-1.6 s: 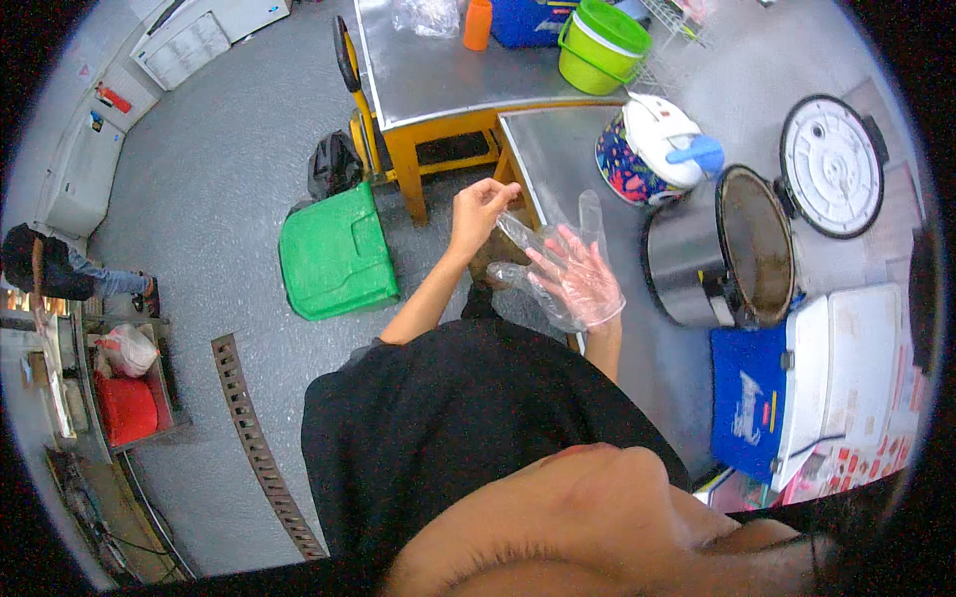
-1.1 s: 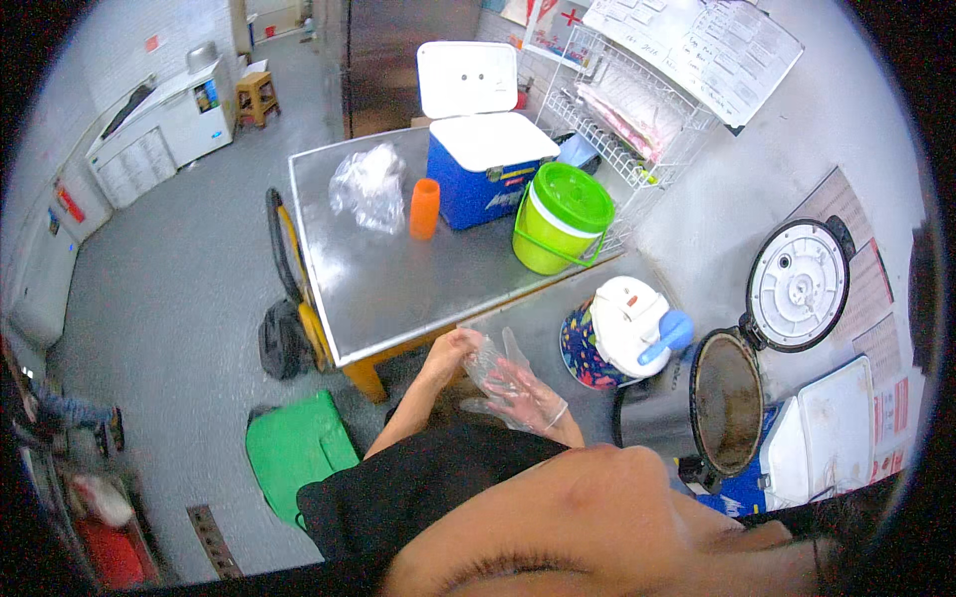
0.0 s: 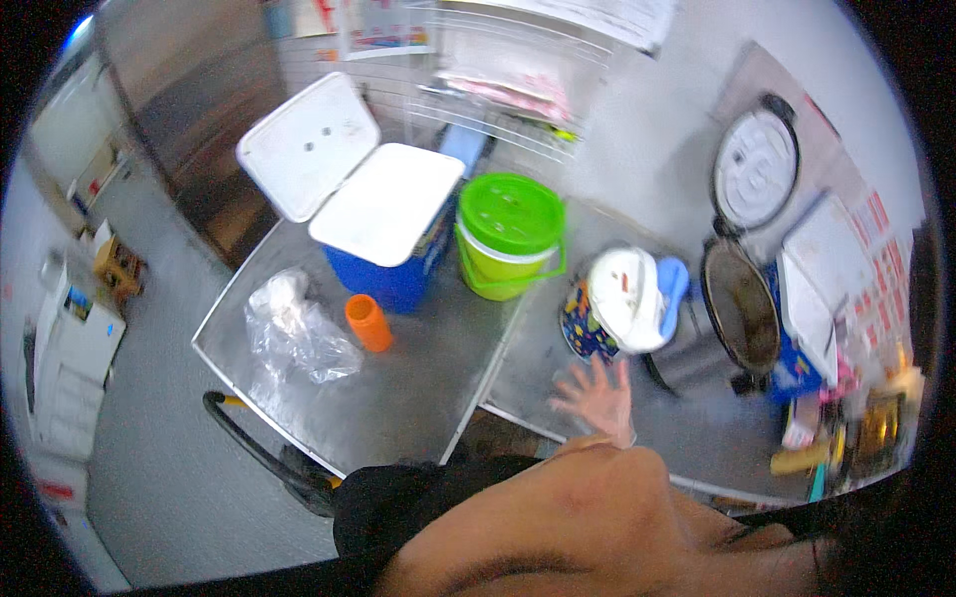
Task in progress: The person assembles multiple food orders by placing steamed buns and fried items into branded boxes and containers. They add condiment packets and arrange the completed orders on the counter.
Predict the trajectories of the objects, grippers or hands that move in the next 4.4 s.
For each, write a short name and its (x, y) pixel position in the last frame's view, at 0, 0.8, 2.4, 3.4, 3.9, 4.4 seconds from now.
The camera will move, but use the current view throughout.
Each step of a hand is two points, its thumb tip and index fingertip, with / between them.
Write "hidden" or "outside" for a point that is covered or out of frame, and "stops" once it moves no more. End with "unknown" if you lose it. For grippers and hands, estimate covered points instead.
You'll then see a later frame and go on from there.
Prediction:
left hand: (605, 452)/(611, 444) (734, 544)/(743, 538) (809, 334)/(809, 325) (836, 480)/(837, 473) (834, 473)/(834, 467) (849, 479)/(849, 473)
right hand: (626, 363)/(593, 351) (781, 569)/(790, 543) (816, 530)/(809, 526) (839, 496)/(836, 487) (827, 473)/(823, 468) (848, 485)/(848, 482)

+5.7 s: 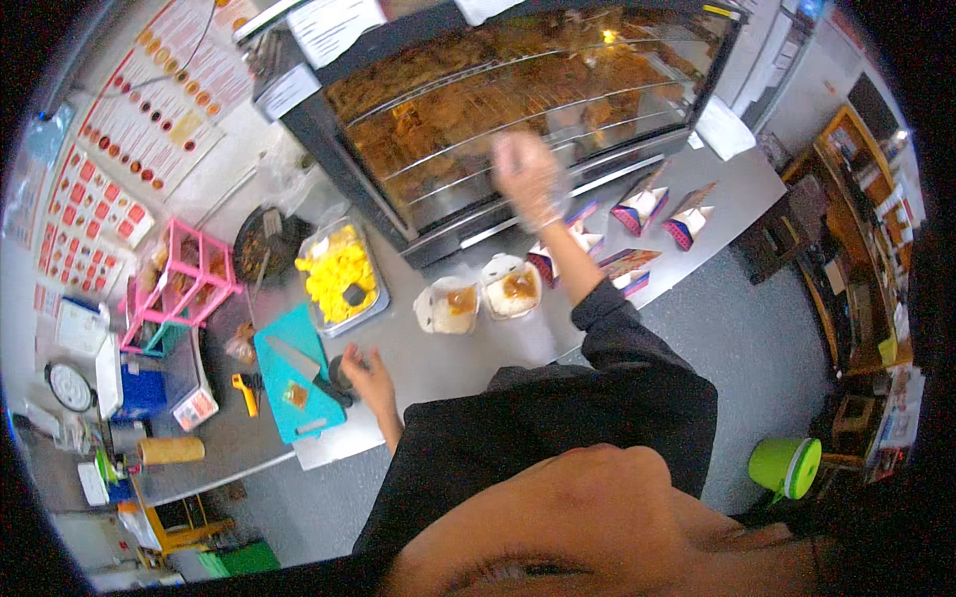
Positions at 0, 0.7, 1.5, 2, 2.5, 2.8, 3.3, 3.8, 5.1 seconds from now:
small black cup: (341, 372) (341, 372) (341, 372) (341, 372) (341, 372) (341, 372) (290, 397) (181, 370) (176, 364)
metal tray of fried chicken: hidden (683, 41) (685, 29) (728, 61) (566, 240) (347, 340) (281, 328) (309, 359) (288, 363)
sliding glass warmer door: (612, 93) (641, 78) (572, 87) (572, 87) (572, 87) (572, 87) hidden hidden hidden
left hand: (371, 352)/(349, 346) (413, 343)/(388, 349) (552, 227)/(531, 212) (458, 320)/(432, 314) (344, 481)/(328, 479) (353, 385)/(351, 392) (300, 394)/(304, 401) (190, 370)/(194, 377) (234, 412)/(223, 399)
right hand: (507, 140)/(511, 138) (701, 52)/(712, 59) (700, 45)/(699, 31) (779, 119)/(777, 98) (648, 295)/(639, 280) (424, 360)/(402, 358) (331, 360)/(315, 362) (338, 401)/(333, 397) (313, 344)/(305, 329)

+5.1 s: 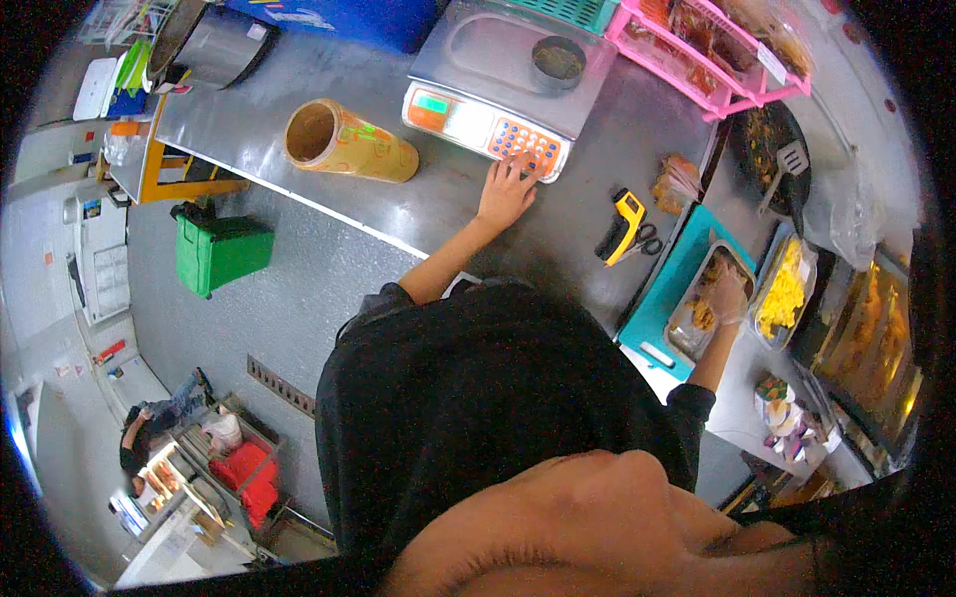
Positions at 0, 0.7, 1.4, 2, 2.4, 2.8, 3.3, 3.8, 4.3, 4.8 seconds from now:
small black cup: (557, 63) (557, 63) (557, 63) (557, 63) (557, 63) (557, 63) (576, 68) (775, 394) (784, 405) (766, 370)
left hand: (533, 190)/(544, 165) (520, 150)/(523, 123) (472, 156)/(467, 132) (487, 153)/(486, 128) (563, 130)/(540, 86) (570, 127)/(523, 85) (589, 88)/(542, 51) (752, 390)/(790, 374) (772, 403)/(776, 417) (744, 371)/(782, 350)
right hand: (710, 278)/(719, 259) (669, 159)/(682, 135) (730, 275)/(736, 285) (744, 281)/(750, 277) (591, 74)/(582, 55) (654, 110)/(680, 83) (702, 331)/(714, 326) (703, 443)/(707, 441) (705, 452)/(709, 453) (749, 407)/(750, 405)

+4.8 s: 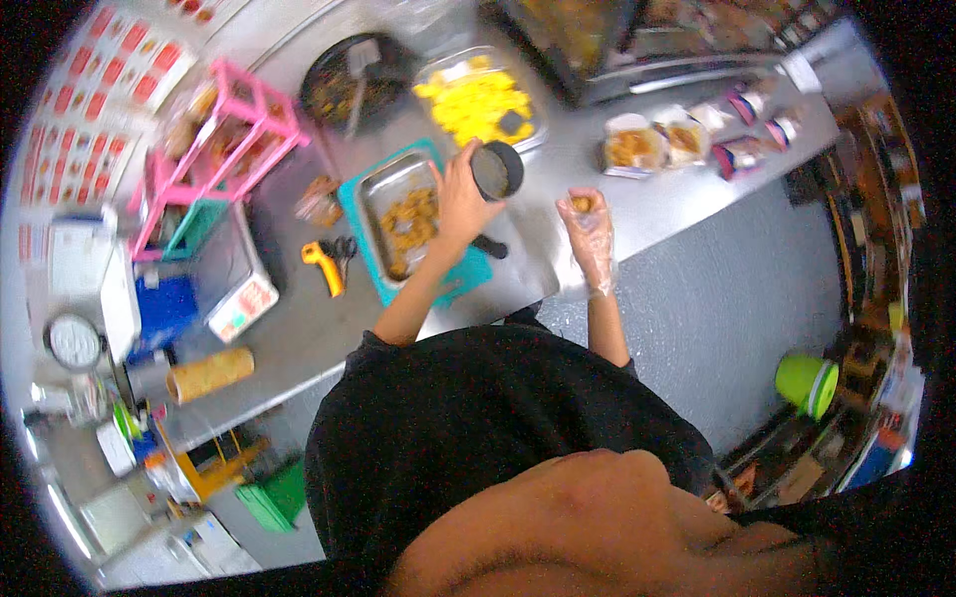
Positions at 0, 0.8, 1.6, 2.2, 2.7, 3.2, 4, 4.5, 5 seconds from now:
small black cup: (496, 170) (236, 277) (233, 264) (233, 264) (233, 264) (280, 220) (692, 117) (685, 110) (569, 230)
left hand: (505, 197)/(473, 142) (255, 268)/(219, 291) (270, 322)/(245, 345) (265, 321)/(243, 335) (255, 272)/(229, 291) (306, 223)/(265, 219) (677, 130)/(698, 127) (652, 128)/(669, 95) (574, 246)/(547, 215)
right hand: (555, 206)/(568, 198) (434, 189)/(436, 176) (235, 255)/(218, 256) (218, 254)/(209, 253) (225, 239)/(222, 232) (425, 227)/(431, 207) (718, 185)/(725, 173) (685, 148)/(684, 147) (547, 193)/(546, 192)

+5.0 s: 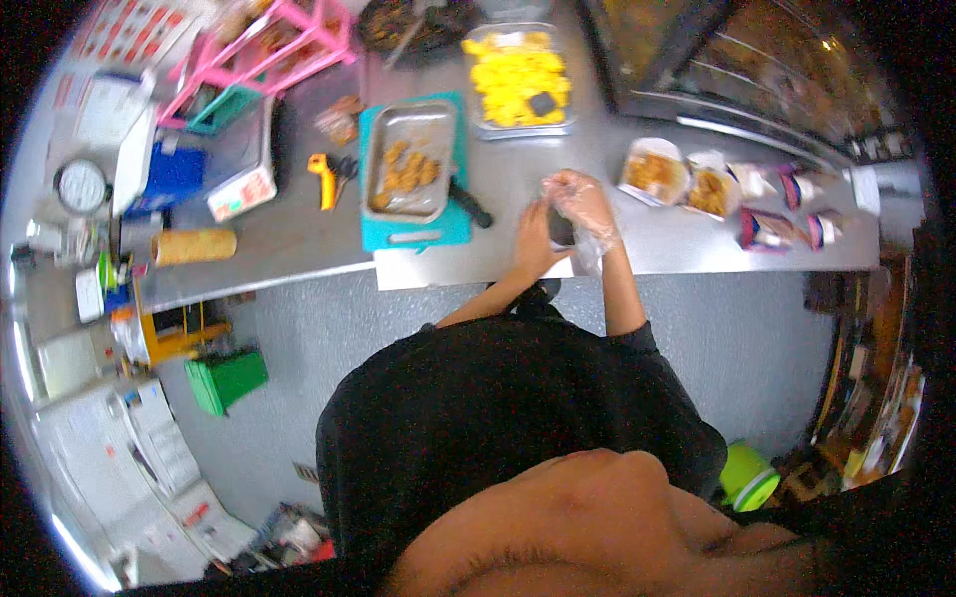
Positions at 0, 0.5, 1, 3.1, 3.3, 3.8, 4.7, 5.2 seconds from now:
left hand: (564, 245)/(549, 205) (413, 212)/(396, 216) (414, 210)/(398, 213) (853, 226)/(837, 189) (851, 215)/(835, 180) (828, 247)/(808, 230) (573, 80)/(553, 73) outside
right hand: (551, 183)/(553, 182) (414, 141)/(410, 135) (419, 142)/(419, 133) unknown

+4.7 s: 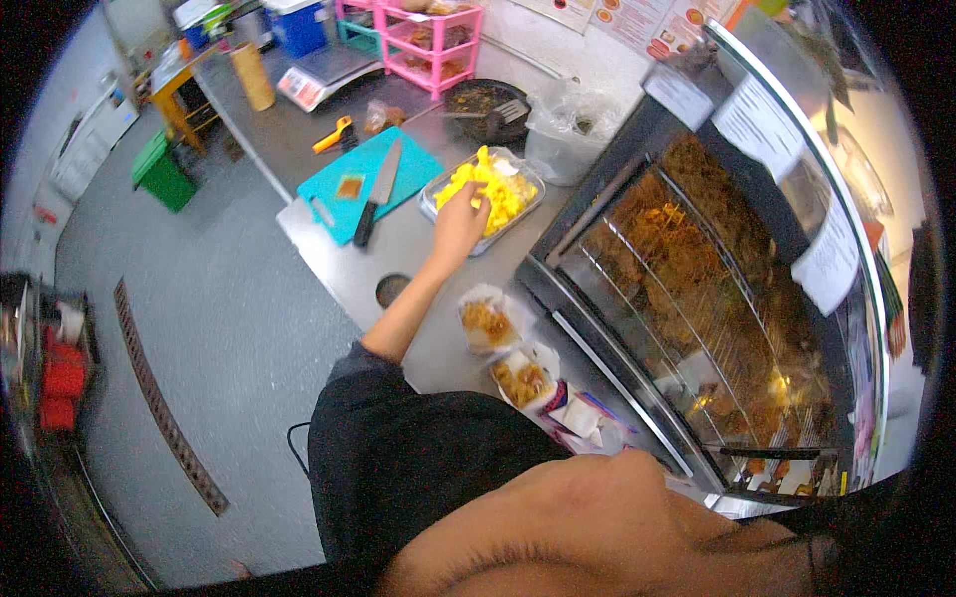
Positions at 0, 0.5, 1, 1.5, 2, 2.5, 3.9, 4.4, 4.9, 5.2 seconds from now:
sliding glass warmer door: (747, 373) (747, 373) (747, 373) (747, 373) (747, 373) (747, 373) (747, 373) (747, 373) (739, 377) (752, 398)
green sauce packet: hidden hidden hidden (584, 128) (502, 265) (485, 307) (504, 313) stops
green sauce packet: hidden hidden hidden (585, 135) (524, 273) (505, 314) (535, 378) stops
left hand: (492, 201)/(487, 188) (598, 148)/(595, 148) (592, 136)/(590, 137) (584, 112)/(587, 113) (509, 234)/(523, 234) (489, 286)/(500, 278) (594, 126)/(590, 121) (545, 109)/(532, 87) (483, 310)/(478, 286) (492, 326)/(484, 302)
right hand: (785, 492)/(784, 503) (674, 569)/(673, 578) (649, 552)/(646, 560) (646, 494)/(648, 494) (528, 274)/(537, 262) (524, 325)/(531, 325) (557, 413)/(575, 413) (662, 444)/(680, 443) (770, 453)/(790, 451) (764, 462)/(773, 463)

